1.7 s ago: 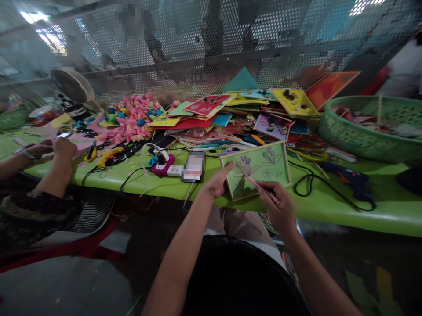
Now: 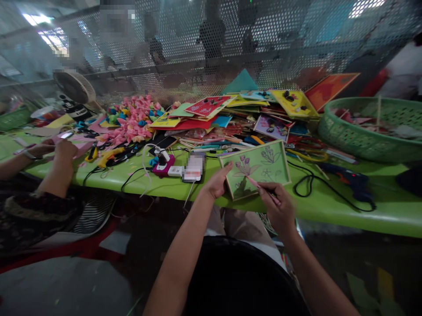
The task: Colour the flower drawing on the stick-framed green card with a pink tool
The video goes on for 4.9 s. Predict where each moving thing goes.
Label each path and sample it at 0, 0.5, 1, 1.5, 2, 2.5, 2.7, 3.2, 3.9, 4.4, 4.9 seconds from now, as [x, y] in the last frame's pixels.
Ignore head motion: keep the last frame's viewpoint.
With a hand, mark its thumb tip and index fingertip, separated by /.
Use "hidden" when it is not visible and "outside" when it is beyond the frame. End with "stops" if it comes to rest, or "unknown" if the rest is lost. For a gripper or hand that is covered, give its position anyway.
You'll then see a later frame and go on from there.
right hand: [260, 189]/[258, 187] [254, 191]/[251, 187] [255, 191]/[251, 187] [252, 193]/[249, 188] [258, 190]/[256, 187] [252, 193]/[250, 188] [256, 191]/[253, 187] [254, 192]/[251, 187] [260, 189]/[258, 187] stops

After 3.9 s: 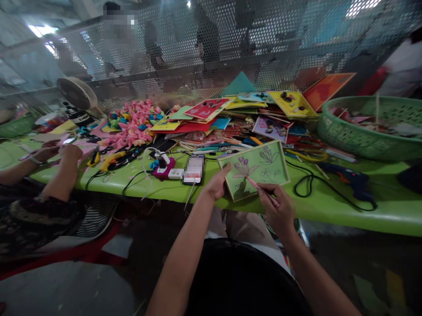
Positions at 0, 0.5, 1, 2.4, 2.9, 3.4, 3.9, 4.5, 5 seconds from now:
pink colouring pen: [262, 190] [261, 191] [262, 192] [261, 192] [274, 189] [278, 185] [273, 186] [275, 185] [276, 185]
right hand: [260, 190]/[257, 188] [258, 191]/[256, 187] [259, 190]/[257, 188] [259, 192]/[256, 189] [271, 188]/[267, 185] [275, 185]/[272, 182] [270, 187]/[267, 184] [272, 185]/[270, 182] [275, 185]/[273, 182]

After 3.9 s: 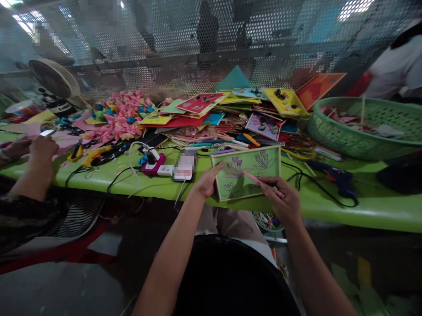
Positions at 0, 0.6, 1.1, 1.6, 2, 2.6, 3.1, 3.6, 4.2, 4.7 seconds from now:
pink colouring pen: [263, 183] [265, 183] [267, 183] [263, 185] [263, 184] [265, 185] [264, 185] [263, 186] [272, 180] [285, 182]
right hand: [260, 184]/[258, 181] [263, 183]/[261, 180] [266, 182]/[263, 180] [261, 185]/[259, 182] [261, 185]/[258, 182] [262, 185]/[259, 183] [262, 186]/[261, 183] [260, 186]/[259, 184] [269, 182]/[267, 174] [273, 182]/[278, 178]

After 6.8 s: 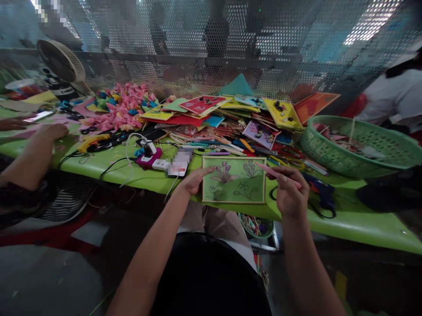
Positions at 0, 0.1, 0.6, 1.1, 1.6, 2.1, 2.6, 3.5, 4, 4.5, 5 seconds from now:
pink colouring pen: [279, 176] [277, 174] [277, 180] [273, 182] [278, 185] [275, 184] stops
left hand: [218, 168]/[220, 171] [217, 169]/[220, 172] [218, 172]/[217, 168] [214, 164]/[223, 160] [213, 164]/[221, 159] stops
right hand: [278, 176]/[277, 170] [276, 174]/[274, 169] [275, 181]/[273, 175] [272, 183]/[269, 177] [268, 181]/[270, 178] [265, 181]/[266, 178] stops

